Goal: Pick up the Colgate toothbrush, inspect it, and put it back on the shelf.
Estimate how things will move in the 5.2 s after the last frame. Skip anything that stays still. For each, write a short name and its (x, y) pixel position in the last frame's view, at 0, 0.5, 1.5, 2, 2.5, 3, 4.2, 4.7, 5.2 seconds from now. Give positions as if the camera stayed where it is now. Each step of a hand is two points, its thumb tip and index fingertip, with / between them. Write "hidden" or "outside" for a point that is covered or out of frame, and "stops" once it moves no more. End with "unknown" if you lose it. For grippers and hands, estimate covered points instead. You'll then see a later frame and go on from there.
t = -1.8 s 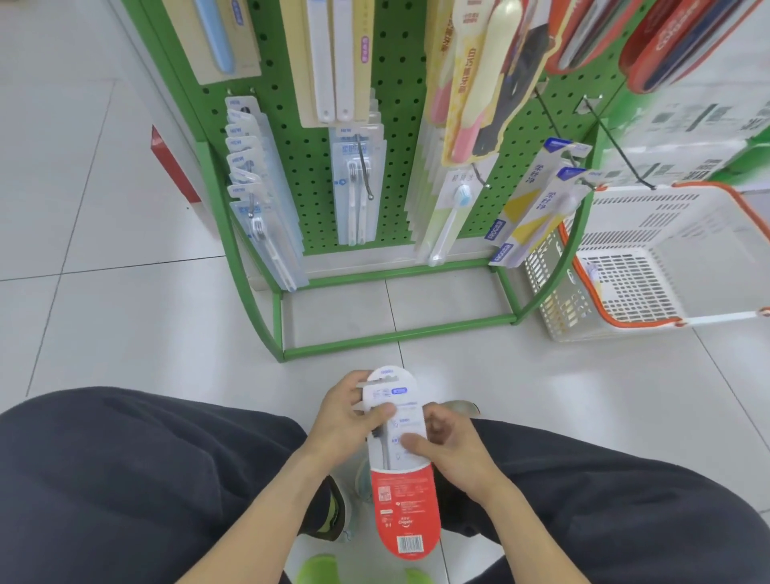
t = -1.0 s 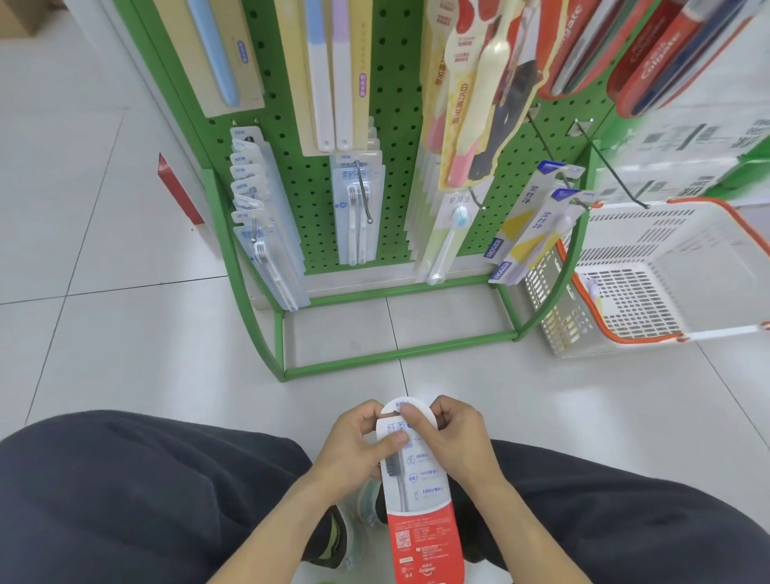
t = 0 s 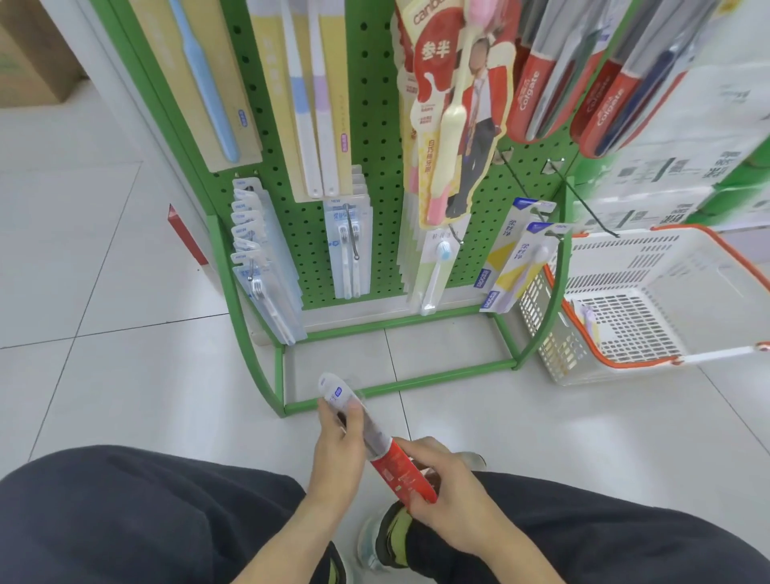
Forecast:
Colgate twin pack with green and white toothbrushes: (377, 443) (432, 405) (712, 90) (722, 89) (714, 90) (705, 88) (680, 107) stops
Colgate twin pack with navy and white toothbrushes: (647, 72) (647, 72) (647, 72) (647, 72) outside outside (704, 82) (441, 407) (387, 534)
left hand: (357, 396)/(344, 390) (423, 385)/(434, 394) (696, 84)/(672, 107) (693, 90)/(689, 100) (683, 93)/(685, 100) (689, 84)/(685, 89) (595, 205)/(588, 176) (439, 369)/(437, 380) (383, 458)/(386, 469)
right hand: (405, 492)/(380, 441) (423, 446)/(446, 407) outside outside outside outside outside (467, 324)/(471, 322) (399, 441)/(394, 440)

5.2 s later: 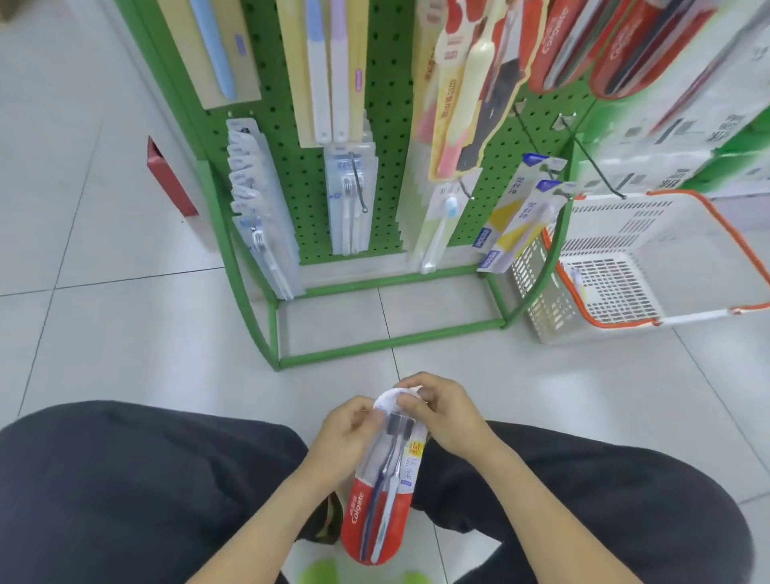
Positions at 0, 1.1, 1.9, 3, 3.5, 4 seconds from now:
Colgate twin pack with navy and white toothbrushes: (385, 476) (392, 457) (394, 452) (387, 422) (388, 414) (380, 389)
left hand: (384, 409)/(386, 419) (384, 412)/(386, 389) (398, 413)/(391, 397) (378, 402)/(376, 408) (381, 401)/(372, 393) (378, 405)/(369, 395)
right hand: (400, 393)/(395, 392) (414, 405)/(411, 385) (404, 414)/(410, 413) (396, 420)/(396, 411) (397, 428)/(396, 415) (391, 445)/(392, 409)

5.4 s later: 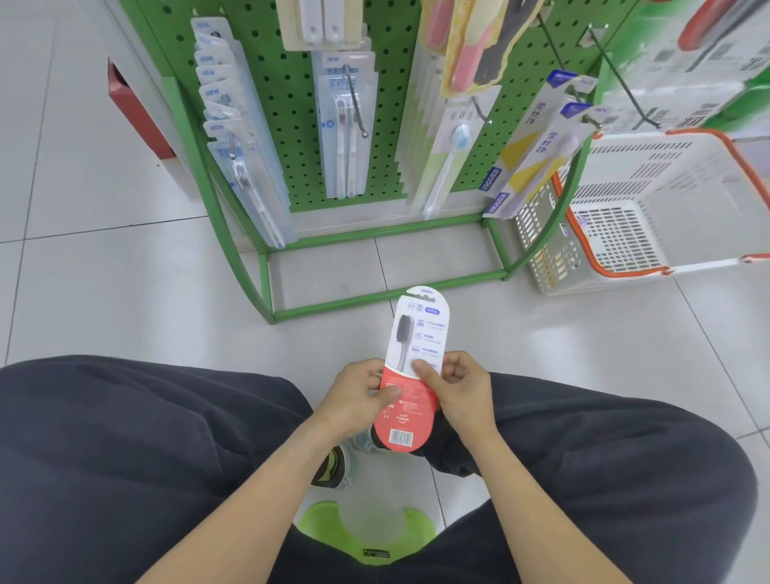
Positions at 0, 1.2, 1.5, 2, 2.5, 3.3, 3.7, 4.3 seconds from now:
Colgate twin pack with navy and white toothbrushes: (411, 368) (399, 373) (385, 363) (386, 353) (417, 299) (681, 65) outside outside
left hand: (401, 385)/(402, 369) (392, 387)/(394, 374) (381, 374)/(369, 361) (402, 350)/(413, 382) (419, 310)/(432, 284) outside outside outside
right hand: (416, 366)/(433, 365) (392, 403)/(409, 373) (383, 437)/(394, 373) (389, 418)/(405, 400) (445, 327)/(482, 281) outside outside outside

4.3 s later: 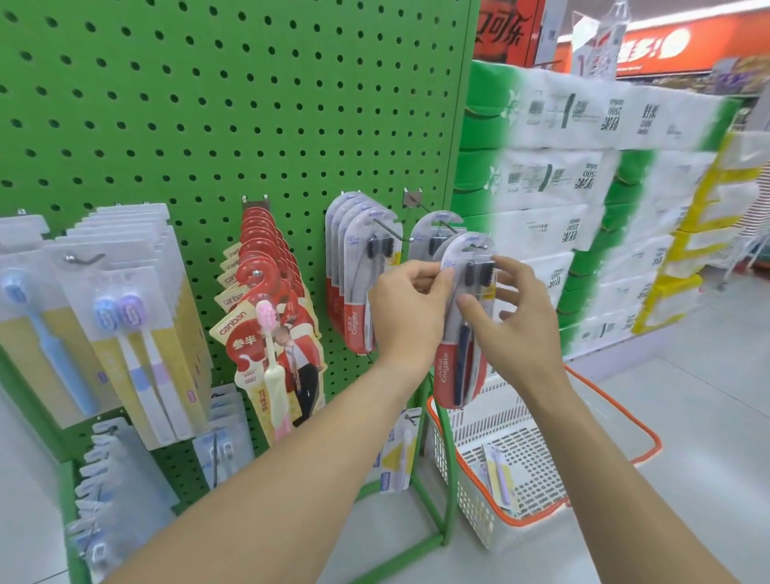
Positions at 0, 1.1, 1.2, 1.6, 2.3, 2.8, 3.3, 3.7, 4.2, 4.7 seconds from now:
Colgate twin pack with navy and pink toothbrushes: (433, 238) (427, 242) (427, 241) (433, 247) (428, 283) (389, 557) outside outside outside outside
left hand: (450, 266)/(450, 267) (449, 261)/(449, 264) (446, 261)/(445, 265) (443, 256)/(435, 271) (426, 277)/(404, 259) (342, 476)/(345, 469) outside outside outside outside
right hand: (462, 292)/(490, 257) (449, 220)/(442, 216) (447, 218)/(441, 214) (445, 226)/(438, 219) (432, 231)/(424, 223) (362, 445)/(350, 453) outside outside outside outside

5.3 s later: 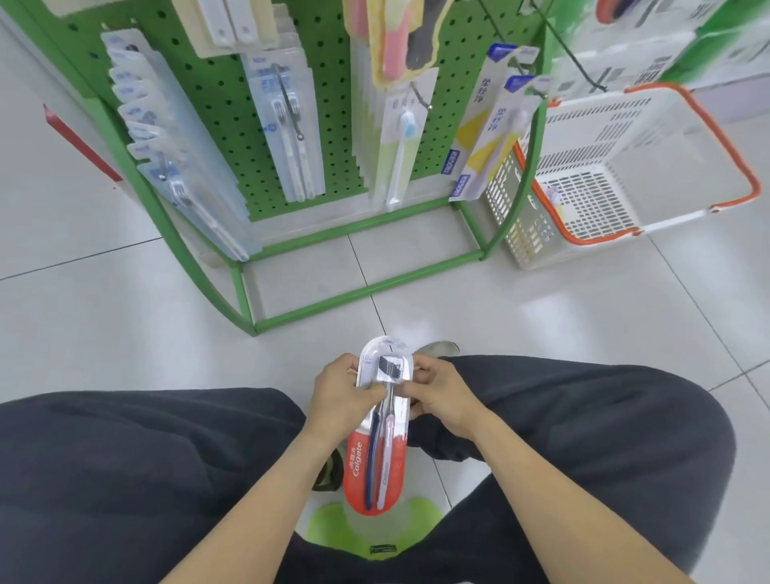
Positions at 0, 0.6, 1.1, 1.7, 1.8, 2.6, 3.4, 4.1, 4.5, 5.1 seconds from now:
Colgate twin pack with navy and pink toothbrushes: (379, 426) (378, 405) (396, 395) (391, 376) (388, 371) (392, 335) (369, 356) (394, 388) (392, 397) (392, 412)
left hand: (386, 384)/(374, 376) (376, 374)/(367, 348) (405, 389)/(391, 359) (383, 365)/(383, 373) (379, 362)/(378, 370) (400, 396)/(388, 380) (386, 364)/(380, 350) (389, 388)/(393, 386) (385, 394)/(384, 391) (379, 362)/(386, 372)
right hand: (392, 391)/(389, 368) (390, 393)/(390, 356) (400, 364)/(407, 353) (392, 373)/(396, 339) (388, 380)/(392, 346) (395, 367)/(401, 349) (372, 407)/(372, 376) (404, 353)/(404, 374) (430, 341)/(422, 386) (385, 370)/(401, 354)

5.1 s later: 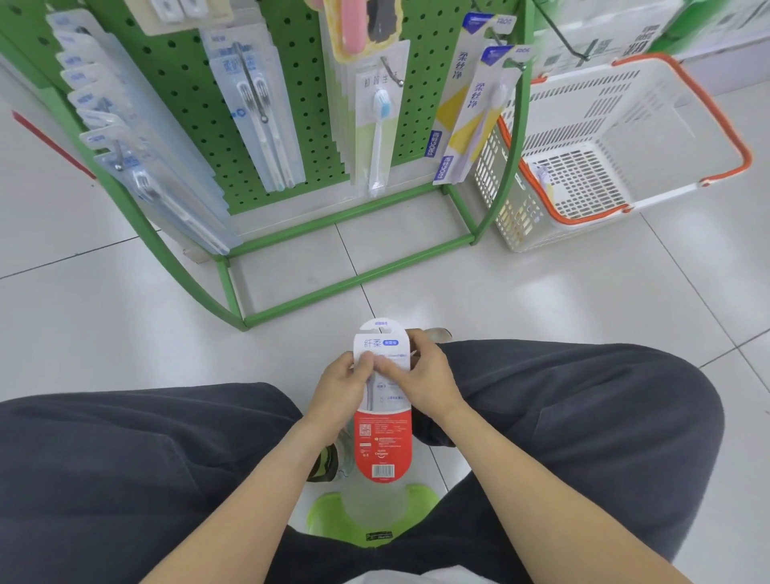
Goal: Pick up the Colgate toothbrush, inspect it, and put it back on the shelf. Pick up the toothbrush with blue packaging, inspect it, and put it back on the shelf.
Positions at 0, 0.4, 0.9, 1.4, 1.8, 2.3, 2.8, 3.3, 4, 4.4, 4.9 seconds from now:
Colgate twin pack with navy and pink toothbrushes: (383, 401) (341, 363) (357, 350) (356, 340) (428, 289) outside outside outside outside outside outside
left hand: (367, 351)/(375, 361) (302, 335)/(314, 352) (362, 356)/(354, 341) (370, 315)/(364, 338) (421, 284)/(439, 282) outside unknown
right hand: (373, 359)/(390, 342) (363, 376)/(366, 359) (357, 410)/(363, 382) (365, 385)/(352, 339) (426, 292)/(452, 273) outside outside outside outside outside (307, 226)/(302, 227)

